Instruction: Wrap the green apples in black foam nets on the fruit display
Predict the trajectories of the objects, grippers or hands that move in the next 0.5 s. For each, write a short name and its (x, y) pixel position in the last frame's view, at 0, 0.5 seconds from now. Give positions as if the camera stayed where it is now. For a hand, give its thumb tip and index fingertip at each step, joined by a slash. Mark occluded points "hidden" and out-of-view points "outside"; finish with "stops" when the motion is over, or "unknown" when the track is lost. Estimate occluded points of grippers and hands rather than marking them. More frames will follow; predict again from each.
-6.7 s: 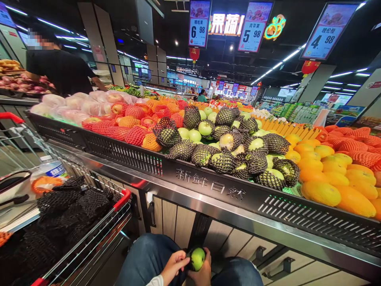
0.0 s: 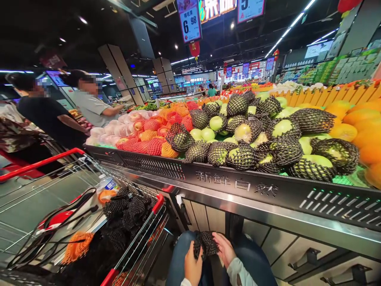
right hand: (215, 234)/(211, 235) (218, 233)/(219, 234)

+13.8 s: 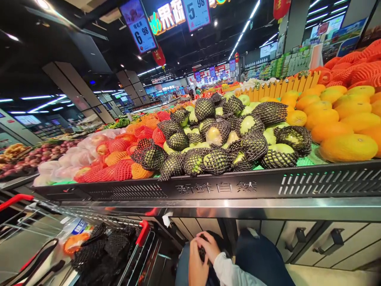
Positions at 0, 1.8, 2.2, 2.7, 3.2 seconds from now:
black foam net: (202, 249) (192, 243) (193, 242) (196, 232) (199, 233)
left hand: (204, 252)/(202, 240) (192, 248)/(189, 244) (186, 249)/(181, 243) (193, 247)/(187, 241) (196, 247)/(192, 243)

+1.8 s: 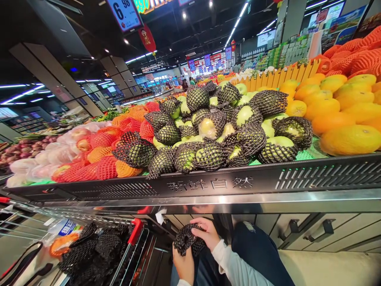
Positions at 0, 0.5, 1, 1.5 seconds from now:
black foam net: (188, 238) (189, 238) (191, 227) (194, 228)
left hand: (188, 243)/(185, 238) (182, 244)/(177, 239) (188, 242)/(183, 235) (192, 241)/(188, 238)
right hand: (191, 230)/(190, 223) (195, 226)/(190, 216) (186, 246)/(186, 220) (182, 256)/(188, 220)

